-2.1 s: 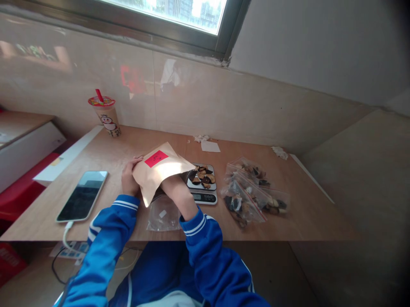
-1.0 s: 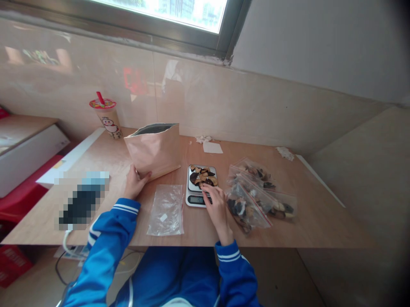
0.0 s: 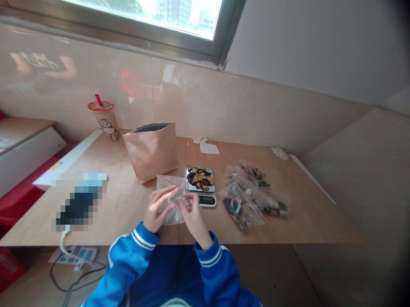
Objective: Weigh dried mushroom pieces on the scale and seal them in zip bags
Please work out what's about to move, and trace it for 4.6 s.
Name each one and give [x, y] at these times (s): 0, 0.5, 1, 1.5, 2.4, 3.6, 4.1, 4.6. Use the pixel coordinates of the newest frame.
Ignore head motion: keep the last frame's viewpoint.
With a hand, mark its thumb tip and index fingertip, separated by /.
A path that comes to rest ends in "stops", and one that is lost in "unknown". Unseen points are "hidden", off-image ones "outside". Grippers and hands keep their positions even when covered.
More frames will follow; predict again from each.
clear zip bag with red seal: [171, 198] [177, 175] [173, 173] [174, 173] [170, 178] [170, 175] stops
handful of dried mushroom slices: [200, 178] [200, 178] [197, 175] [203, 163] [176, 169] [171, 177] stops
left hand: [173, 204]/[177, 190] [169, 173]/[170, 164] [167, 173]/[168, 165] [169, 174]/[170, 165] [168, 174]/[168, 166] [158, 172]/[162, 164] [161, 173]/[165, 165] [160, 172]/[166, 165]
right hand: [179, 200]/[184, 199] [213, 181]/[216, 173] [192, 177]/[196, 169] [199, 162]/[201, 162] [171, 172]/[169, 172] [204, 232]/[197, 226] [191, 169]/[188, 162] [200, 174]/[197, 174]

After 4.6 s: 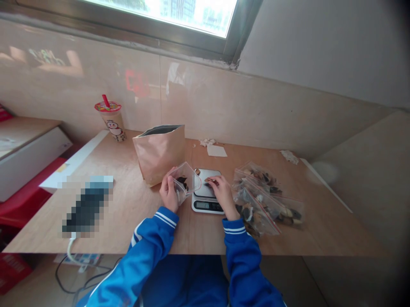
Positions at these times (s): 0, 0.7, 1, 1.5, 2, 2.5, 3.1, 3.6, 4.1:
clear zip bag with red seal: [182, 182] [181, 182] [181, 182] [182, 182] [182, 182] [182, 182] [178, 183] [181, 198] [184, 204]
handful of dried mushroom slices: [181, 183] [181, 183] [181, 183] [181, 183] [181, 184] [181, 184] [178, 186] [182, 203] [184, 208]
right hand: [210, 179]/[207, 179] [202, 181]/[197, 177] [199, 188]/[196, 184] [206, 168]/[205, 168] [195, 173]/[191, 171] [203, 161]/[201, 159] [178, 198]/[188, 178] [195, 194]/[189, 189] [205, 197]/[197, 201]

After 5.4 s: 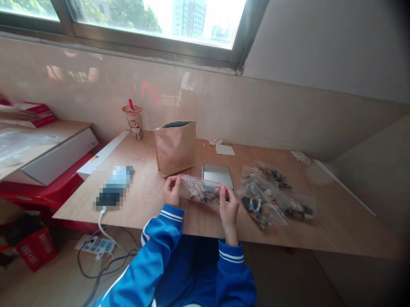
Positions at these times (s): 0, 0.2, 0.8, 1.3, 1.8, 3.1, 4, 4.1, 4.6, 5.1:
left hand: [180, 178]/[180, 179] [180, 178]/[180, 178] [185, 179]/[184, 179] [186, 179]/[185, 180] [188, 182]/[187, 182] [194, 186]/[194, 184] [195, 186]/[194, 186] [195, 187]/[194, 185] [191, 186]/[192, 187] [190, 183]/[189, 185]
right hand: [223, 187]/[217, 187] [223, 188]/[218, 188] [223, 187]/[217, 185] [219, 188]/[216, 187] [221, 188]/[220, 189] [215, 189]/[215, 188] [214, 190]/[213, 189] [213, 190]/[212, 188] [216, 190]/[214, 190] [211, 191]/[210, 190]

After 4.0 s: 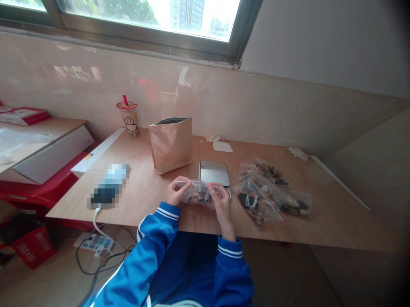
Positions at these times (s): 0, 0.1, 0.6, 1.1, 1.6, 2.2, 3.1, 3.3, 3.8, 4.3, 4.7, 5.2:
left hand: [190, 183]/[190, 183] [191, 184]/[190, 182] [186, 183]/[188, 184] [185, 180]/[184, 182] [184, 180]/[184, 181] [192, 185]/[192, 185] [194, 187]/[193, 187] [195, 187]/[193, 188] [196, 192]/[195, 190] [195, 188]/[193, 189] [194, 188]/[193, 187] [185, 185]/[189, 188]
right hand: [209, 187]/[209, 185] [209, 187]/[208, 185] [212, 187]/[210, 187] [207, 188]/[206, 187] [206, 188]/[205, 188] [208, 189]/[209, 192] [205, 191]/[203, 193] [205, 190]/[204, 193] [204, 190]/[201, 188] [198, 188]/[197, 189] [195, 187]/[196, 188] [209, 186]/[197, 187]

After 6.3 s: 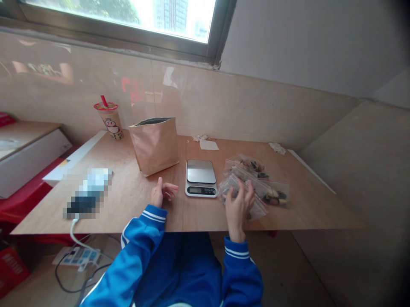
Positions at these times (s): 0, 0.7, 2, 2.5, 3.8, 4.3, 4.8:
clear zip bag with red seal: [240, 196] [242, 188] [244, 188] [254, 197] [167, 191] [171, 187] [170, 187]
handful of dried mushroom slices: [238, 196] hidden hidden hidden hidden [169, 190] [167, 188]
smartphone with charging cable: [88, 193] [88, 193] [96, 206] [91, 194] [86, 203] stops
right hand: [235, 190]/[241, 182] [231, 180]/[235, 176] [234, 181]/[235, 175] [250, 191]/[257, 181] [165, 185]/[163, 184] [186, 182]/[187, 188] [182, 177]/[186, 177]

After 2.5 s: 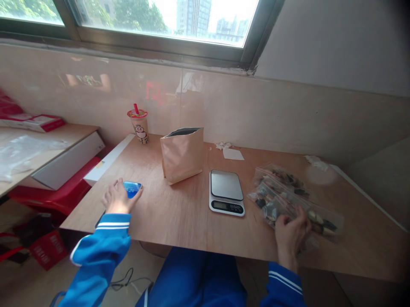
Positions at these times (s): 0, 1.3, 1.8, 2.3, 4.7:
clear zip bag with red seal: [291, 223] [193, 205] [197, 201] [196, 202] hidden
smartphone with charging cable: [124, 201] [118, 208] stops
left hand: [142, 189]/[123, 179] [192, 200]/[196, 201] [184, 203]/[184, 212] [184, 193]/[193, 190] unknown
right hand: [286, 216]/[296, 205] [193, 201]/[189, 198] [214, 199]/[214, 205] [213, 196]/[215, 195] [179, 126]/[181, 128]

